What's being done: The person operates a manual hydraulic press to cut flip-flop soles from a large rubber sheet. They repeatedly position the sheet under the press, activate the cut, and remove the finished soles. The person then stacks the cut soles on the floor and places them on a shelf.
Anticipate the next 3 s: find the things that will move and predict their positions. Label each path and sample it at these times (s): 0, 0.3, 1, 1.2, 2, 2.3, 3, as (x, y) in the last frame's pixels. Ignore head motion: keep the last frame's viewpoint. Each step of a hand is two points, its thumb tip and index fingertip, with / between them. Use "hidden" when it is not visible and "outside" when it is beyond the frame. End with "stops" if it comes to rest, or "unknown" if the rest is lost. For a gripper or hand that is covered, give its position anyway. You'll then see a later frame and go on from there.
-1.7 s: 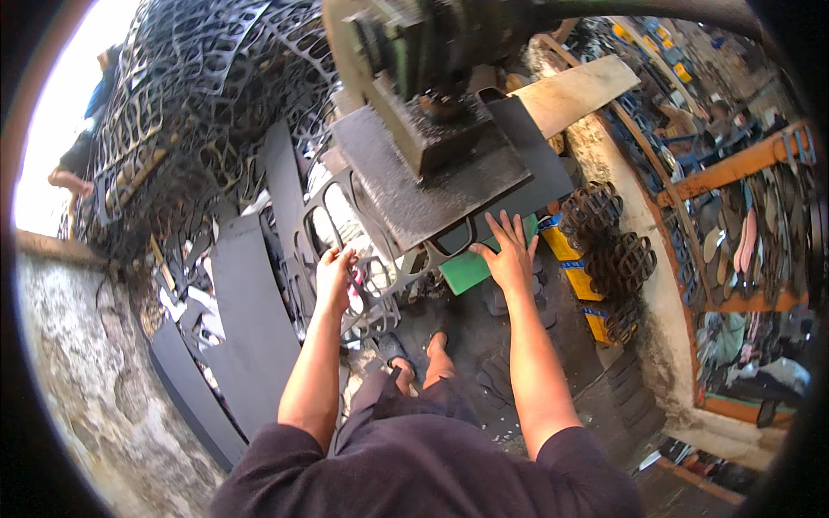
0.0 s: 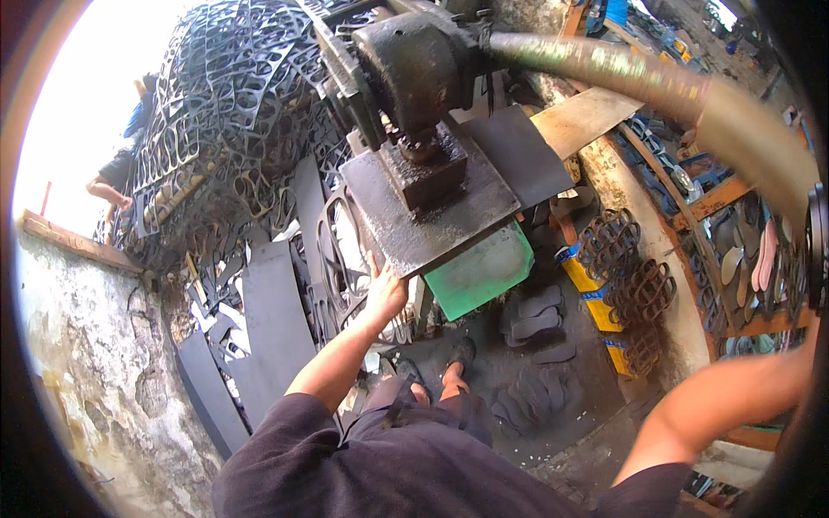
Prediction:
metal sole-shaped cutting die: hidden (398, 289) (317, 283) (453, 253) (533, 146) (539, 142) (539, 142)
metal sole-shaped cutting die: (503, 159) (503, 159) (503, 159) (503, 159) (408, 240) (360, 281) (381, 284)
black rubber sheet with cutouts: (356, 253) (341, 277) (341, 277) (341, 277) (369, 287) (335, 312) (340, 302)
left hand: (406, 283)/(409, 266) (404, 285)/(370, 278) (347, 286)/(285, 271) (419, 288)/(386, 261) (376, 294)/(360, 284) (364, 294)/(364, 286) (375, 283)/(366, 270)

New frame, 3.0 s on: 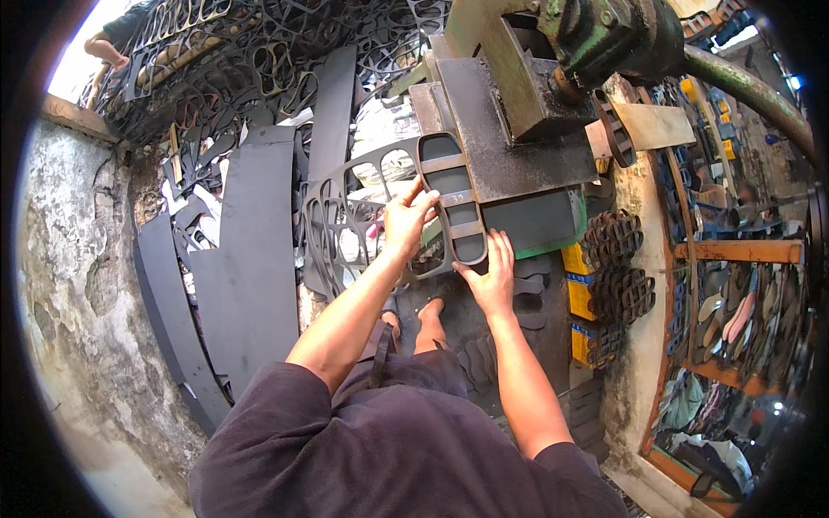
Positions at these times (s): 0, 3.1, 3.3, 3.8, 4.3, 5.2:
metal sole-shaped cutting die: (452, 201) (373, 180) (451, 216) (495, 322) (496, 257) (601, 141)
black rubber sheet with cutouts: (395, 207) (413, 190) (423, 190) (423, 190) (423, 190) (439, 220)
left hand: (434, 197)/(420, 179) (388, 199)/(350, 138) (444, 265)/(419, 171) (455, 342)/(494, 292) (488, 289)/(486, 224) (444, 215)/(425, 203)
right hand: (457, 268)/(489, 235) (500, 234)/(515, 202) (484, 250)/(481, 201) (512, 307)/(497, 293) (500, 306)/(504, 305) (604, 157)/(618, 151)

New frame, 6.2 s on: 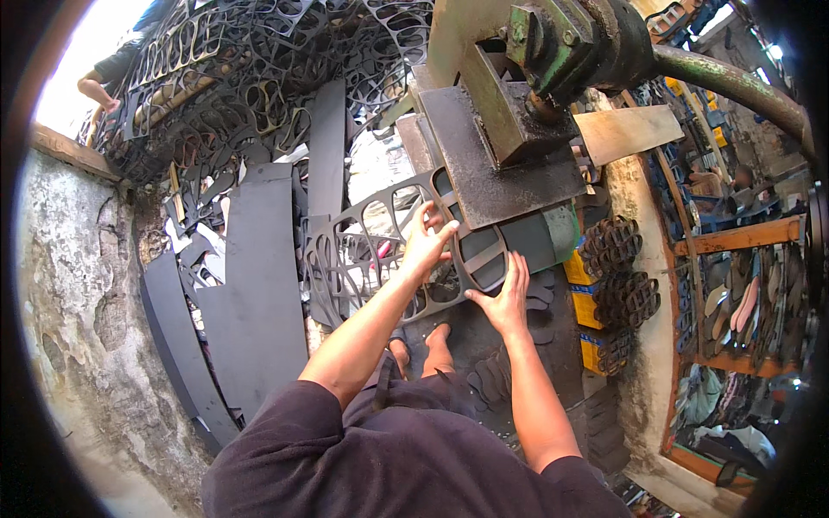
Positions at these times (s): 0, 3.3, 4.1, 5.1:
metal sole-shaped cutting die: (469, 233) (457, 248) (497, 282) (484, 306)
black rubber sheet with cutouts: (395, 246) (416, 244) stops
left hand: (455, 224)/(434, 206) (438, 236)/(392, 234) (475, 310)/(466, 243) (462, 304)/(473, 247)
right hand: (470, 293)/(512, 253) (644, 218)/(633, 190) (477, 271)/(487, 250) (487, 382)/(483, 384)

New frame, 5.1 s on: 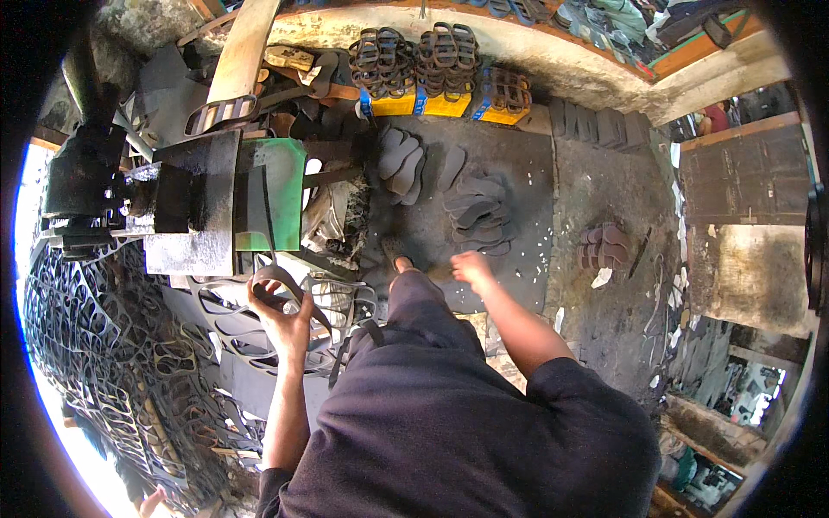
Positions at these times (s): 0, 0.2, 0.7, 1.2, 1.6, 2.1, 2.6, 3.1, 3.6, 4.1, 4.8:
metal sole-shaped cutting die: (288, 295) (286, 271) (235, 91) (218, 91) (228, 82) stops
black rubber sheet with cutouts: (253, 317) (253, 317) (252, 312) (255, 334) (250, 334) (268, 322) (327, 374) (295, 367) (300, 359) (289, 368) (282, 380)
pink-handled knife: hidden hidden hidden (285, 313) (285, 313) (285, 313) (285, 313) (268, 293) (327, 314) (315, 323) (290, 338)
left hand: (305, 296)/(249, 277) (289, 252)/(239, 253) (293, 249)/(257, 252) (297, 248)/(272, 235) (300, 253)/(272, 236) (315, 334)/(291, 319) (321, 390)/(315, 388) (309, 345)/(308, 345) (307, 326)/(304, 327) (302, 338)/(298, 338) (312, 380)/(308, 379)
right hand: (445, 258)/(447, 261) (353, 284)/(352, 245) (253, 114)/(259, 79) (232, 91)/(237, 73) (296, 221)/(282, 213) (337, 282)/(335, 277) (322, 316)/(328, 311) (300, 291)/(301, 281) (357, 301)/(346, 295) (337, 319)/(329, 312) (311, 334)/(305, 325)

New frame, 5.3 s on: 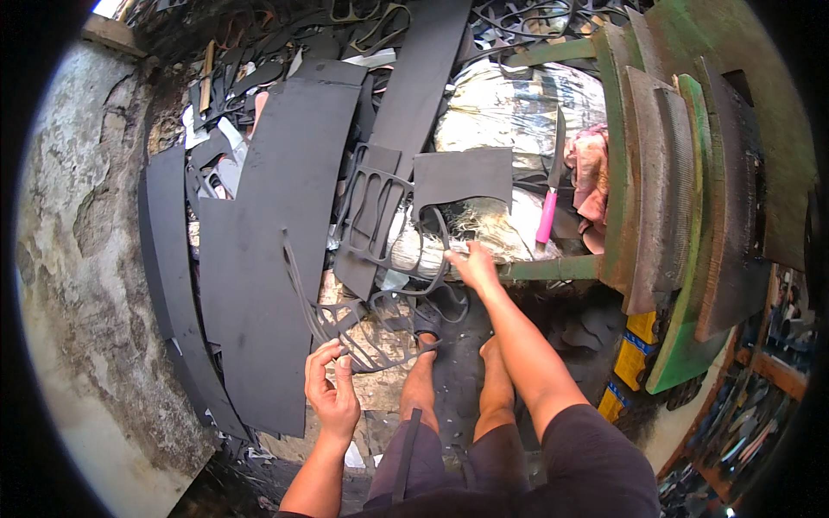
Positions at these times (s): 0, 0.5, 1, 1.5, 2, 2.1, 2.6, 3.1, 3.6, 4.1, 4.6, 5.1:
black rubber sheet with cutouts: (382, 278) (339, 346) hidden hidden hidden hidden hidden hidden hidden hidden hidden hidden
stack of black rubber soles: hidden hidden hidden hidden (522, 415) (522, 415) (522, 415) (522, 415) (510, 410) (499, 420) (499, 420) (493, 421)
single black rubber sole: hidden hidden hidden hidden hidden hidden (479, 433) (479, 433) (451, 392) (500, 412) hidden hidden
left hand: (344, 359)/(340, 352) (321, 384)/(317, 378) (194, 424)/(148, 403) (346, 291)/(316, 254) (422, 297)/(416, 282) (475, 318)/(474, 301) (569, 408)/(580, 393) (567, 379)/(575, 369) (523, 388)/(541, 378) (514, 411)/(519, 392) (517, 411)/(505, 396) (501, 416)/(501, 393)
right hand: (452, 254)/(479, 233) (358, 398)/(342, 352) unknown

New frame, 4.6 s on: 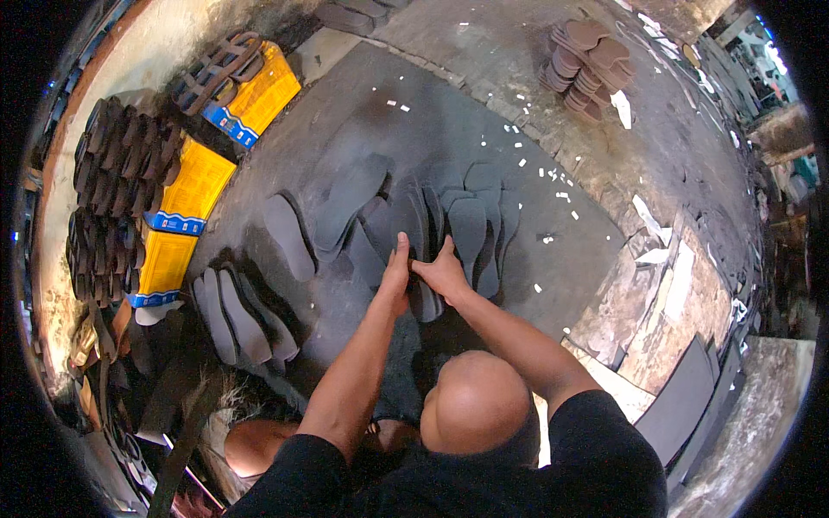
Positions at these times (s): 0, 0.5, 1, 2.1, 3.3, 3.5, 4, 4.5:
stack of black rubber soles: (443, 240) (457, 237) (463, 236) (503, 221) (492, 210) (479, 224) (475, 219) (482, 216)
small bunch of black rubber soles: (347, 205) (347, 205) (347, 205) (347, 205) (347, 205) (347, 205) (341, 205) (342, 243)
left hand: (401, 236)/(414, 250) (436, 243)/(418, 255) (428, 236)/(423, 247) (406, 228)/(394, 230) (484, 209)/(451, 194) (369, 220)/(328, 191) (358, 227)/(322, 214) (332, 246)/(335, 238)
right hand: (412, 263)/(453, 232) (435, 263)/(481, 233) (450, 250)/(495, 220) (516, 234)/(525, 219) (494, 204)/(511, 203) (483, 208)/(505, 207) (483, 202)/(507, 201) (490, 204)/(511, 204)

